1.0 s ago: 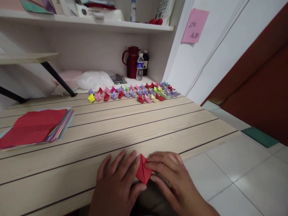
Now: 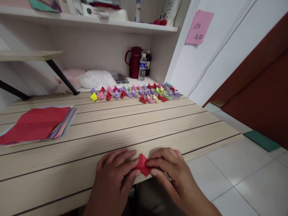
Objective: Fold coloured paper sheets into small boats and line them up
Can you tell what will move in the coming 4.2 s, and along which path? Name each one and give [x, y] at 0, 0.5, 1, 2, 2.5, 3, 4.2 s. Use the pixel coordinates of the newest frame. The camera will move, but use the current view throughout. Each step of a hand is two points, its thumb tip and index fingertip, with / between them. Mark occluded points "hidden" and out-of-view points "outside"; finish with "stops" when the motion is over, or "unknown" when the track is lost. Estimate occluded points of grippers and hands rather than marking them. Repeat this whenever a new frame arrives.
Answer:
small folded red paper: [143, 165] [144, 169] [142, 164] [163, 174] [156, 167] [147, 184] [144, 170]
left hand: [136, 170]/[141, 162] [136, 164]/[140, 161] [132, 160]/[132, 150] unknown
right hand: [152, 169]/[147, 167] [151, 160]/[149, 165] [147, 156]/[144, 144] [157, 178]/[154, 180] [158, 173]/[154, 179] unknown

